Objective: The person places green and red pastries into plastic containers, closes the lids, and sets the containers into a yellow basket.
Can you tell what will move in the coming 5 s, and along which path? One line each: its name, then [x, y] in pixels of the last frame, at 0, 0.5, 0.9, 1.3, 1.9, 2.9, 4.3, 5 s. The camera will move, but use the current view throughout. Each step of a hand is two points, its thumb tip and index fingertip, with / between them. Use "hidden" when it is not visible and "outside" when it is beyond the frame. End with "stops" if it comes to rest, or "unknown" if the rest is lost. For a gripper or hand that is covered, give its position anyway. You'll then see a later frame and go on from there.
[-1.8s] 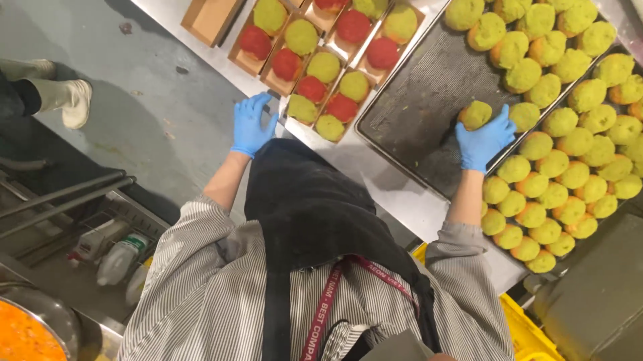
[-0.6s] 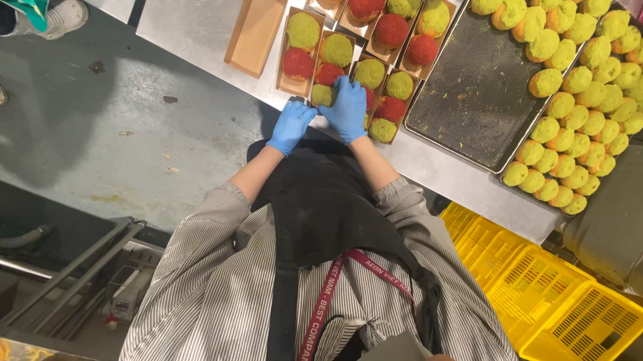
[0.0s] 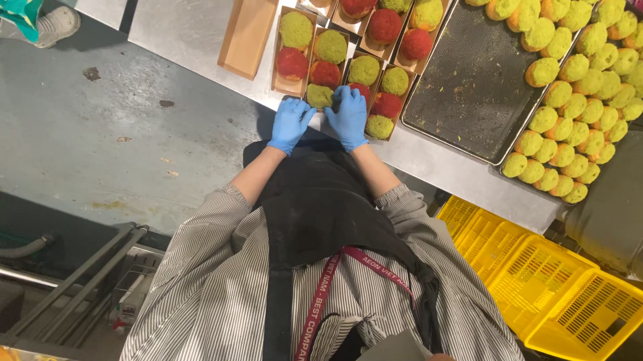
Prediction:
green pastry: [543, 72] [543, 72] [556, 57] [540, 65] [297, 89] [286, 78] [300, 72] [300, 72]
green pastry: [501, 7] [501, 7] [501, 7] [501, 7] [501, 7] [501, 7] [501, 7] outside
left hand: [315, 111]/[308, 111] [323, 104]/[316, 103] [304, 103]/[297, 103] [268, 107]/[261, 108] [275, 84]/[272, 71] [279, 88]/[275, 71] [406, 61]/[398, 61] [412, 66]/[406, 64]
right hand: [326, 109]/[337, 95] [437, 89]/[447, 73] [533, 64]/[581, 47] [519, 70]/[568, 50] [293, 104]/[307, 74] [292, 89]/[301, 69] [512, 50]/[540, 33] [498, 11]/outside

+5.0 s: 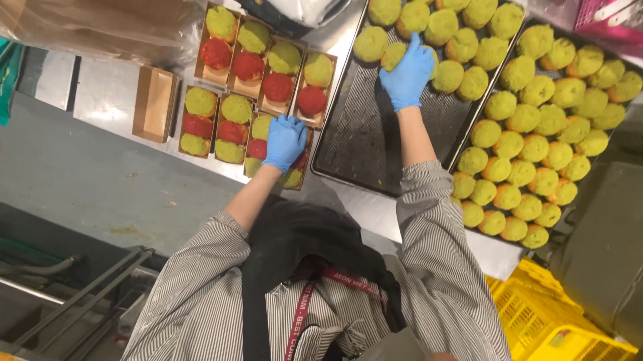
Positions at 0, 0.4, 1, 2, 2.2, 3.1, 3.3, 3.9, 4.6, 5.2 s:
green pastry: [395, 56] [366, 103] [313, 115] [311, 112] [330, 116] stops
green pastry: [428, 62] [428, 62] [428, 62] [428, 62] [428, 62] [433, 75] [410, 96] [286, 114] [286, 111] [297, 112]
left hand: [305, 131]/[301, 129] [301, 131]/[298, 128] [297, 135]/[298, 125] [301, 135]/[300, 125] [317, 132]/[311, 94] [339, 83]/[331, 53] [286, 84]/[284, 73] [272, 120]/[267, 120] [272, 126]/[270, 124] [289, 120]/[291, 69]
right hand: [381, 69]/[412, 34] [350, 113]/[383, 87] [301, 122]/[325, 102] [306, 121]/[323, 102] [323, 126]/[345, 102] [417, 91]/[454, 57] [393, 106]/[431, 78] [277, 124]/[298, 100] [285, 123]/[303, 101] [299, 118]/[302, 74]

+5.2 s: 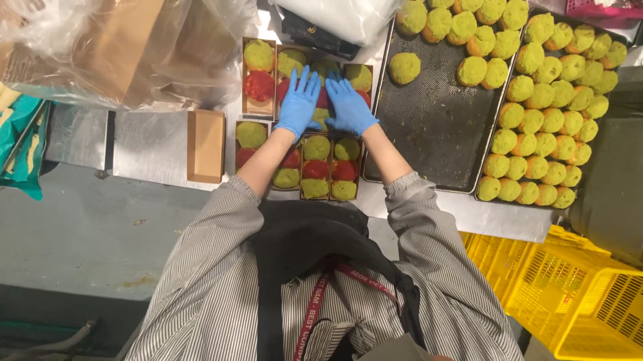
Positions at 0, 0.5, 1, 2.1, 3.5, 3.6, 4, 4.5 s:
green pastry: [404, 67] [410, 60] [423, 78] [281, 101] [302, 99] stops
left hand: [317, 126]/[317, 76] [321, 123]/[313, 75] [280, 111]/[277, 107] [271, 117]/[270, 113] [290, 110]/[277, 93] [291, 110]/[276, 94] [293, 112]/[274, 89] [301, 117]/[280, 90]
right hand: [328, 122]/[329, 79] [391, 78]/[401, 50] [408, 83]/[443, 55] [277, 111]/[292, 89] [301, 112]/[306, 104] [302, 111]/[306, 106] [319, 101]/[318, 78] [359, 92]/[367, 68]

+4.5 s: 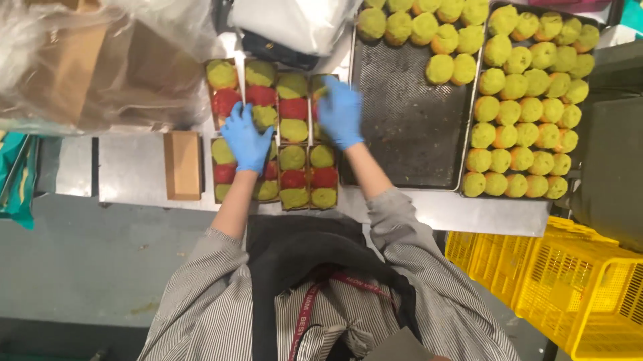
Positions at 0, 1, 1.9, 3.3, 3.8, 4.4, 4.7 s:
green pastry: [439, 68] [424, 90] [241, 117] [207, 145] stops
left hand: [272, 130]/[249, 106] [227, 121]/[220, 111] [242, 119]/[242, 121] [255, 126]/[230, 106] [256, 117]/[267, 106] [303, 108]/[299, 80] outside
right hand: [325, 103]/[330, 79] [411, 102]/[441, 72] [244, 120]/[260, 95] [255, 122]/[260, 116] [274, 138]/[280, 112] [373, 175]/[346, 145] [358, 178]/[342, 156]

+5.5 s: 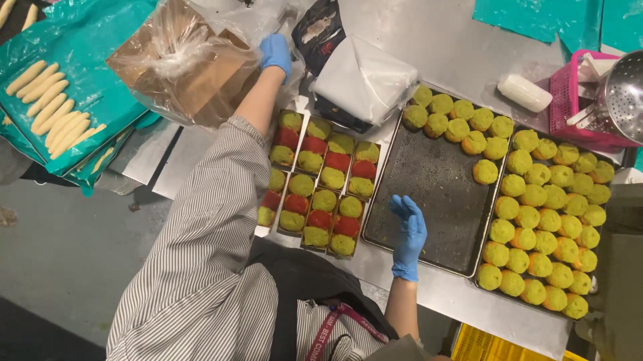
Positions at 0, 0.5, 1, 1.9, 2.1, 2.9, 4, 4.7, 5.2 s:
clear plastic lid: [286, 32] [308, 50] [313, 193] [315, 214] [281, 205] [282, 206] [276, 205] [284, 218] [286, 217]
left hand: [283, 47]/[282, 43] [293, 44]/[296, 47] [288, 200]/[296, 198] [268, 200]/[267, 203] [264, 207]/[263, 211] [261, 221]/[263, 214] [269, 193]/[274, 187] [285, 190]/[289, 190] [283, 186]/[285, 185]
right hand: [413, 216]/[405, 198] [391, 223]/[402, 206] [329, 212]/[326, 201] [328, 225]/[328, 215] [302, 219]/[300, 211] [292, 232]/[297, 225] [308, 197]/[306, 187] [301, 193]/[302, 194] [305, 194]/[301, 190]

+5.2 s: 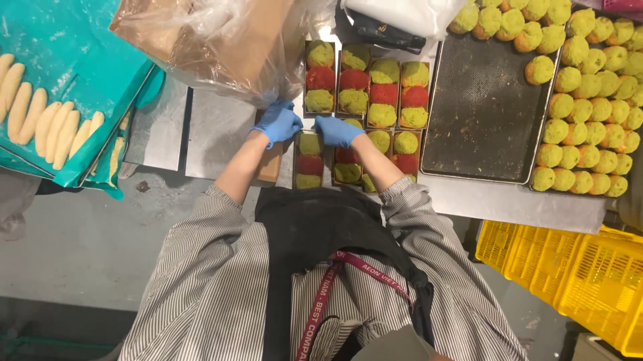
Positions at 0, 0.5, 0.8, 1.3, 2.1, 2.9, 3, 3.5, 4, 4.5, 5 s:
green pastry: [307, 182] [286, 187] [298, 200] [323, 226] [411, 347] outside [560, 360] outside outside hidden hidden
brown pastry container: [309, 162] [299, 170] [300, 180] [341, 201] [436, 327] outside [572, 351] [575, 337] outside hidden hidden
clear plastic lid: [309, 160] [299, 167] [302, 177] [339, 196] [428, 318] [567, 359] [571, 349] [574, 336] outside hidden hidden
left hand: [299, 128]/[301, 127] [306, 132]/[305, 127] [311, 145]/[310, 138] [357, 165]/[350, 149] [441, 278]/[447, 273] [424, 205]/[423, 204] [419, 203]/[417, 201] [380, 213]/[374, 206] [335, 268]/[329, 264] [312, 245]/[308, 239] [199, 134]/[192, 119]
right hand: [324, 133]/[318, 129] [318, 140]/[308, 131] [317, 153]/[314, 139] [343, 183]/[361, 164] [408, 310]/[422, 300] [552, 359]/outside [559, 352]/outside [573, 347]/[588, 352] outside [448, 272]/[449, 268] [289, 184]/[276, 174]

